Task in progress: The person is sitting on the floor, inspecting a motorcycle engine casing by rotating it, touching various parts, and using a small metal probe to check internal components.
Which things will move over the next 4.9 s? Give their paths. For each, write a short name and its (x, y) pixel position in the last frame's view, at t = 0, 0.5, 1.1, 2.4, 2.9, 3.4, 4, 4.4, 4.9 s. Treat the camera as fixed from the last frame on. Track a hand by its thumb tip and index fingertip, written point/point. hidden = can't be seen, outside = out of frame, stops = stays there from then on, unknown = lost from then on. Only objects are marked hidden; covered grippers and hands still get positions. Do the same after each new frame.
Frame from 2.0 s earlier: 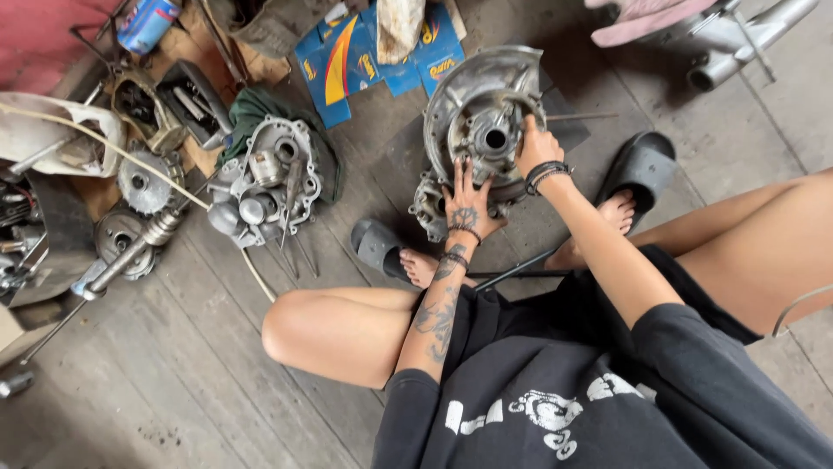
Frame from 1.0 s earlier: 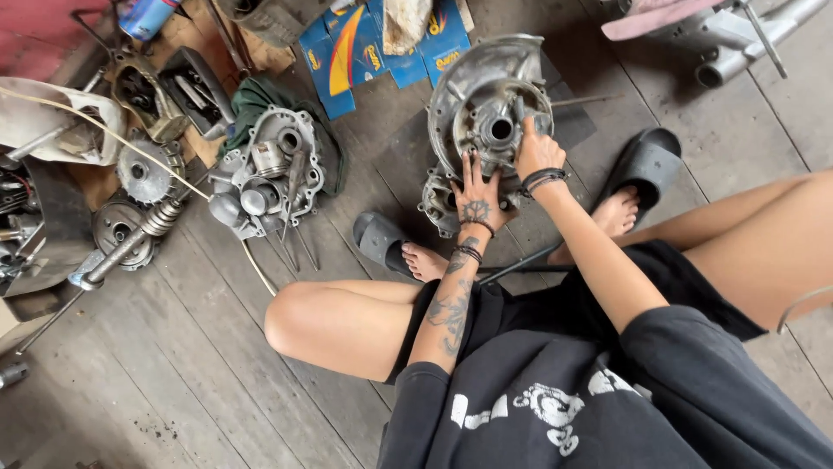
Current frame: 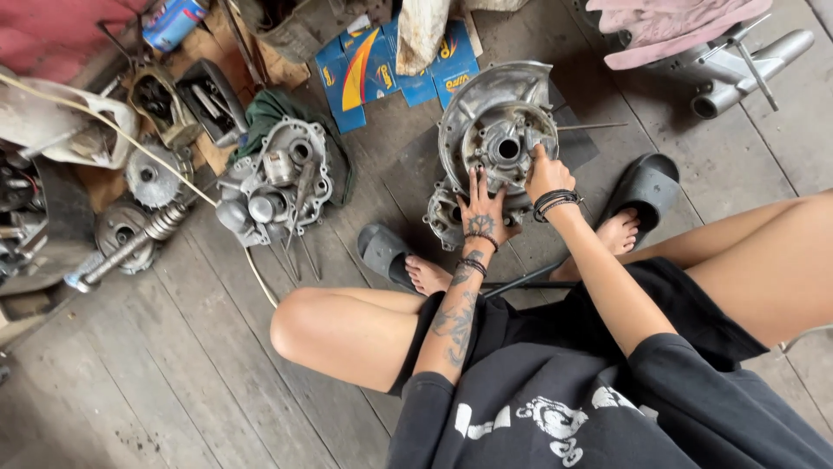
small dark-handled metal tool: (534, 146) (538, 152) (527, 134) (543, 134) (542, 143) (539, 134) (550, 143) (559, 163) (535, 183)
left hand: (518, 225)/(504, 182) (518, 227)/(505, 183) (523, 225)/(502, 190) (535, 221)/(508, 165) (536, 216)/(510, 167) (533, 218)/(512, 168) (536, 216)/(510, 165) (534, 215)/(508, 162) (526, 167)/(508, 150)
right hand: (535, 159)/(537, 147) (540, 173)/(540, 160) (521, 145)/(526, 141) (569, 158)/(555, 150) (563, 169)/(549, 155) (551, 167)/(548, 153) (562, 165)/(556, 149) (568, 181)/(567, 170) (539, 206)/(537, 175)

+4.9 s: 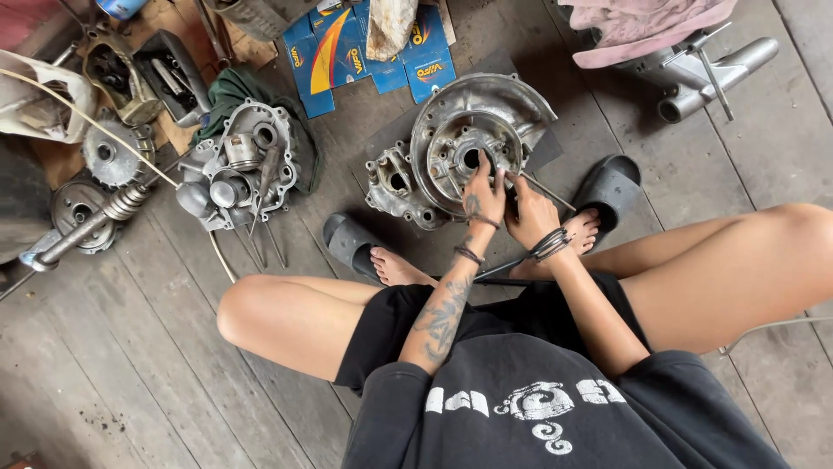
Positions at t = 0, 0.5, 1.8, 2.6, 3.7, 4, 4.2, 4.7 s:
small dark-handled metal tool: (509, 186) (501, 164) hidden (478, 193) hidden hidden hidden hidden
left hand: (502, 171)/(485, 152) (505, 167)/(505, 160) (498, 154)/(495, 148) (489, 163)/(481, 154) (508, 183)/(510, 179) (504, 182)/(507, 178) (503, 182)/(507, 175) (491, 201)/(498, 178)
right hand: (513, 209)/(511, 179) (537, 178)/(537, 177) (531, 173)/(532, 172) stops

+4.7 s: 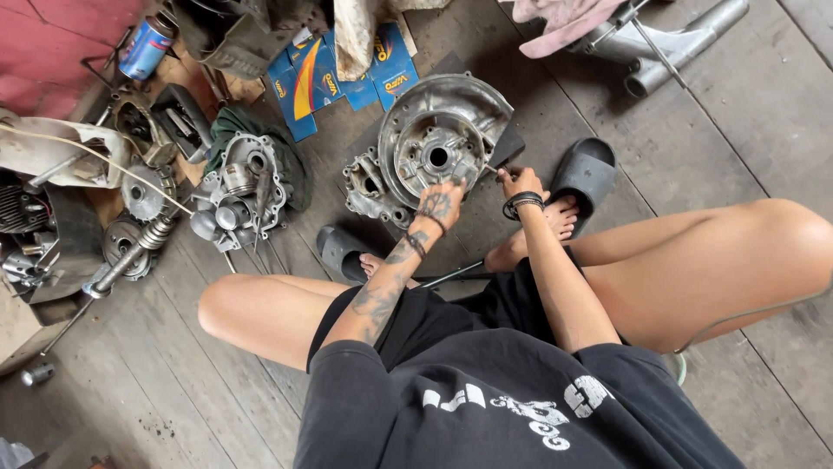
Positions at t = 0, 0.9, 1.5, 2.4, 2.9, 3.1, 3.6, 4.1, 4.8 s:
small dark-handled metal tool: hidden hidden (479, 185) (478, 202) (473, 211) (478, 212) hidden hidden hidden
left hand: (456, 199)/(462, 176) (467, 188)/(468, 183) (484, 161)/(480, 166) (487, 171)/(479, 172) (480, 175)/(473, 164) (486, 182)/(481, 180) (474, 196)/(477, 178) (470, 175)/(471, 165) (464, 181)/(464, 183)

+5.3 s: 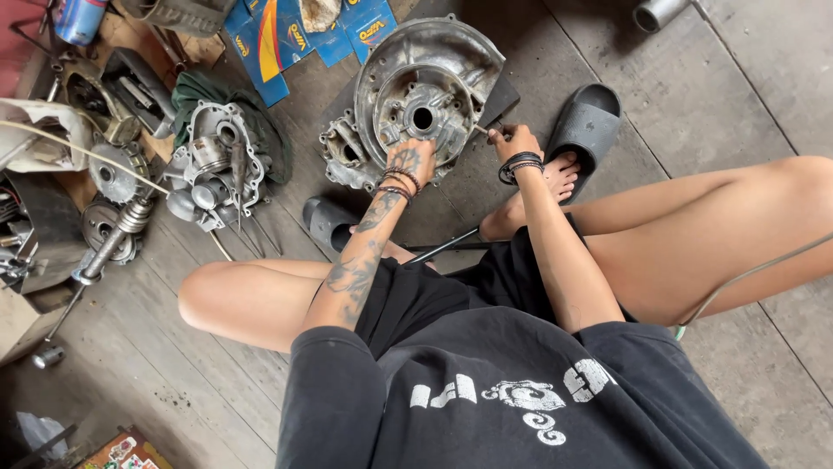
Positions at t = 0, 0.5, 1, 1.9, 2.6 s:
left hand: (431, 155)/(433, 153) (450, 132)/(450, 131) (456, 110)/(459, 118) (438, 122)/(442, 122) (434, 143)/(438, 147)

